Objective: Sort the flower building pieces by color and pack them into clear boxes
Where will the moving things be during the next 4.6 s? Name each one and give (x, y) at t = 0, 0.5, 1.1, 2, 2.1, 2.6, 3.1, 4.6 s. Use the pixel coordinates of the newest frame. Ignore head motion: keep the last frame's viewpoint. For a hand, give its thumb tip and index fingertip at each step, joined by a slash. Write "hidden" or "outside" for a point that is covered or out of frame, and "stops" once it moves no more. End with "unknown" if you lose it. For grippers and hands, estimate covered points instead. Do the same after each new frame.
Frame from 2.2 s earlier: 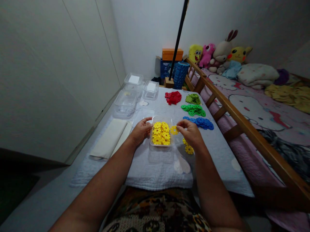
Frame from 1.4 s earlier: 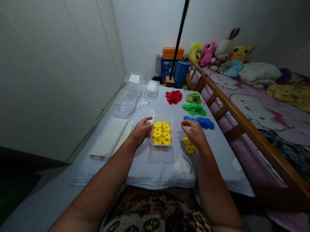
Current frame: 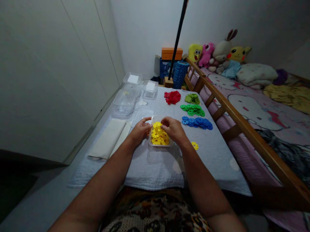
yellow flower piece: (195, 146) (194, 146) (194, 146) (164, 132) (160, 132) hidden hidden hidden
left hand: (154, 126)/(153, 119) (154, 127)/(153, 120) (154, 126)/(153, 119) (154, 126)/(152, 118) (154, 126)/(152, 118) (154, 126)/(152, 118) (154, 126)/(152, 118) (149, 121)/(147, 118)
right hand: (162, 127)/(160, 125) (173, 126)/(172, 124) (195, 146)/(195, 143) (165, 133)/(163, 132) (164, 133)/(161, 132) (181, 137)/(180, 135) (186, 148)/(186, 147) (172, 122)/(170, 122)

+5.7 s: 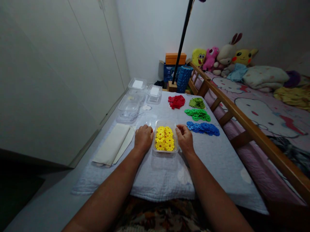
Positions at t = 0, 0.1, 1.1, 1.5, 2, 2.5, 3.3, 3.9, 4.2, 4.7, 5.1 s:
clear plastic box of yellow flower pieces: (165, 139) (165, 139) (165, 139) (165, 139) (165, 139) (165, 138) (165, 137) (165, 138) (166, 134) stops
clear plastic lid: (148, 129) (148, 129) (164, 127) (165, 128) (166, 135) (166, 135) (165, 135) (166, 136) (166, 132) stops
left hand: (152, 133)/(153, 134) (152, 131)/(152, 131) (165, 136)/(163, 137) (174, 146)/(172, 145) (156, 128)/(152, 120) (158, 133)/(155, 126) (158, 134)/(156, 127) (158, 134)/(156, 127) (159, 132)/(156, 126) (159, 133)/(154, 126) (160, 139)/(154, 129)
right hand: (176, 129)/(176, 128) (177, 129)/(176, 128) (177, 128)/(183, 120) (177, 128)/(180, 123) (179, 130)/(178, 126) (178, 131)/(177, 126) (176, 131)/(175, 126) (172, 140)/(176, 130) (173, 138)/(177, 128) (174, 135)/(176, 129) (174, 135)/(175, 130)

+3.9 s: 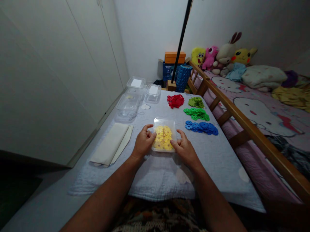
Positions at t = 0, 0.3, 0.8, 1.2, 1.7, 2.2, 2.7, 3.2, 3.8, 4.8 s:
clear plastic box of yellow flower pieces: (164, 137) (164, 134) (164, 132) (164, 132) (164, 132) (164, 132) (164, 132) (164, 132) (179, 143) (179, 143)
clear plastic lid: (164, 135) (164, 132) (164, 130) (164, 131) (164, 130) (164, 130) (164, 130) (164, 130) (179, 141) (180, 142)
left hand: (157, 133)/(154, 127) (157, 131)/(155, 125) (158, 132)/(153, 125) (158, 138)/(153, 129) (158, 138)/(154, 130) (158, 139)/(154, 130) (157, 137)/(153, 130) (158, 137)/(154, 131) (164, 131)/(162, 126) (166, 129)/(165, 126)
right hand: (171, 139)/(175, 130) (171, 137)/(176, 127) (172, 135)/(175, 129) (172, 135)/(174, 130) (173, 133)/(173, 130) (173, 133)/(171, 131) (176, 132)/(175, 131) (175, 133)/(174, 130) (190, 140)/(191, 134) (204, 124)/(209, 122)

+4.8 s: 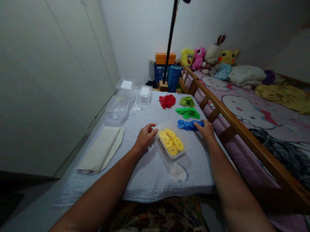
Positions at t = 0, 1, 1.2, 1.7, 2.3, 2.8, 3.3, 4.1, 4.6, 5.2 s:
clear plastic box of yellow flower pieces: (171, 142) (164, 144) (162, 144) (156, 145) (156, 145) (157, 145) (160, 149) (195, 149) (206, 143) (216, 140)
clear plastic lid: (172, 141) (165, 142) (162, 143) (157, 144) (156, 144) (157, 143) (160, 147) (196, 147) (208, 141) (218, 139)
pile of blue flower pieces: (191, 125) (180, 124) (177, 126) (172, 126) (163, 122) (163, 126) stops
left hand: (158, 129)/(157, 127) (151, 132)/(154, 129) (149, 132)/(152, 130) (145, 125)/(144, 127) (143, 124)/(144, 126) (142, 124)/(143, 126) (143, 125)/(143, 125) (144, 127)/(145, 126) stops
right hand: (195, 123)/(200, 120) (173, 124)/(175, 121) (183, 121)/(184, 119) (178, 123)/(179, 121) (164, 119)/(164, 117) (165, 130)/(165, 129) (169, 141)/(167, 138) (203, 141)/(200, 138) (210, 138)/(210, 133) (208, 141)/(204, 134)

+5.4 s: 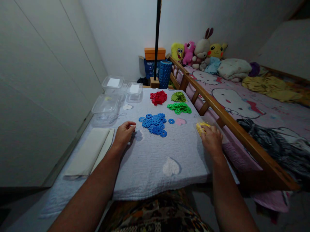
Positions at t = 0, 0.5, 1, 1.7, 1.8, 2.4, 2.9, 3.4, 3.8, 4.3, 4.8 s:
left hand: (136, 127)/(136, 125) (136, 127)/(137, 126) (137, 127)/(137, 126) (139, 127)/(139, 125) (140, 127)/(140, 124) (148, 131)/(141, 121) (154, 122)/(153, 117) (151, 122)/(154, 116) (152, 124)/(155, 117) (126, 112)/(124, 107) (115, 114)/(116, 110)
right hand: (203, 132)/(201, 126) (207, 132)/(204, 127) (177, 132)/(176, 127) (159, 126)/(162, 119) (158, 127)/(160, 120) (154, 120)/(155, 115) (157, 118)/(154, 115) (158, 117)/(155, 114) (160, 115)/(157, 114) (160, 115)/(160, 114) (160, 116)/(160, 115)

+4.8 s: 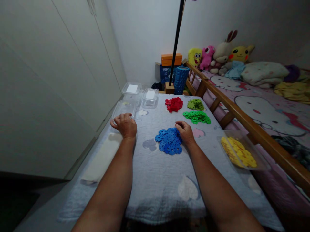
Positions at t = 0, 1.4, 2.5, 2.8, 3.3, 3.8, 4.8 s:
empty clear plastic box with lid: (124, 114) (148, 128) (149, 133) stops
left hand: (131, 119)/(132, 116) (141, 130)/(136, 122) (140, 131)/(139, 126) (138, 130)/(138, 126) (138, 130)/(138, 126) (137, 130)/(137, 126) (135, 129)/(135, 124)
right hand: (176, 125)/(175, 123) (160, 134)/(161, 124) (154, 138)/(157, 120) (157, 139)/(158, 120) (161, 139)/(159, 120) (158, 138)/(160, 121) (153, 141)/(157, 123)

